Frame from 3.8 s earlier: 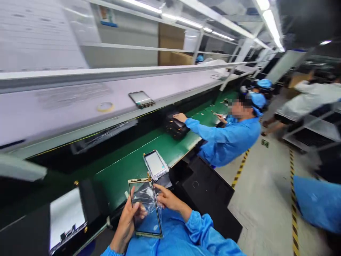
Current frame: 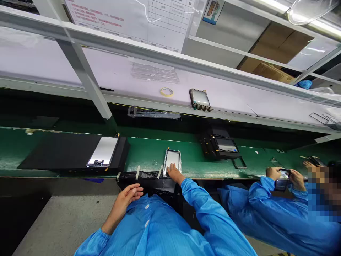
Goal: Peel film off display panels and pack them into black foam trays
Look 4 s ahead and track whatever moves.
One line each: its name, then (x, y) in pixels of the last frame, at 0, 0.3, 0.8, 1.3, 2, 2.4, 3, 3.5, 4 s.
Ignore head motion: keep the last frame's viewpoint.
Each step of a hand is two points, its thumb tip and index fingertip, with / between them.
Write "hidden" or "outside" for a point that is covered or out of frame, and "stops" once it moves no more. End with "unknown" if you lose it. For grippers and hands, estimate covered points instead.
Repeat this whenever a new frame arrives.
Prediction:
clear glass panel with dark border: (172, 162) (172, 162) (173, 163) (172, 161) (173, 161) (183, 149) (160, 166) (154, 189) (151, 191)
clear protective film: hidden hidden hidden hidden hidden hidden (160, 166) (191, 152) hidden
left hand: (137, 188)/(140, 185) (131, 190)/(135, 187) (136, 183)/(139, 181) (165, 161)/(166, 162) (166, 163)/(166, 162) (168, 166)/(167, 166) (159, 169)/(161, 164) (151, 191)/(155, 185) (147, 189)/(150, 187)
right hand: (173, 174)/(168, 167) (171, 175)/(166, 167) (176, 163)/(174, 159) (172, 166)/(172, 164) (172, 168)/(170, 166) (190, 151)/(188, 151) (166, 181)/(166, 182) (206, 157)/(206, 157) (170, 168)/(171, 172)

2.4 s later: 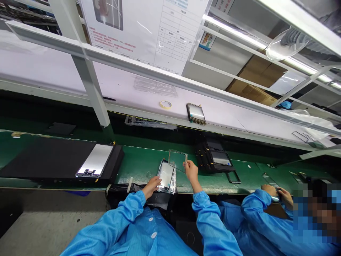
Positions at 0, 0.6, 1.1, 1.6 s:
clear glass panel with dark border: (177, 161) (154, 178) (147, 203) (143, 206)
clear protective film: hidden (154, 178) (186, 164) hidden
left hand: (162, 178)/(161, 178) (153, 181)/(155, 175) (143, 205)/(148, 199) (139, 203)/(143, 201)
right hand: (185, 163)/(183, 162) (160, 194)/(160, 196) (200, 170)/(200, 169) (165, 180)/(165, 184)

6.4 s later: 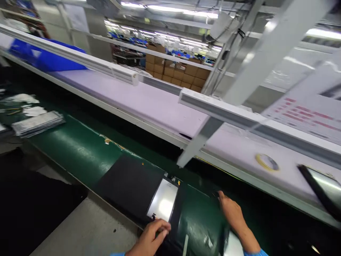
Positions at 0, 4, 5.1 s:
silver-backed display panel: (209, 196) (97, 146) (139, 190)
right hand: (222, 200)/(217, 197) (51, 147)/(54, 149) (110, 242)/(118, 223)

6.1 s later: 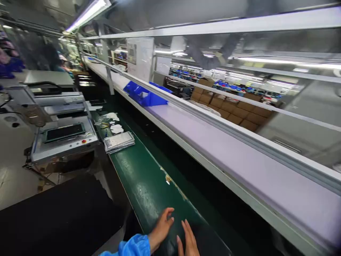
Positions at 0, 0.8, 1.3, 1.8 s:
black foam tray: hidden (150, 127) (142, 127) (132, 127)
left hand: (174, 220)/(175, 211) (139, 158)/(139, 152) (139, 146)/(138, 145) (131, 128)/(130, 129)

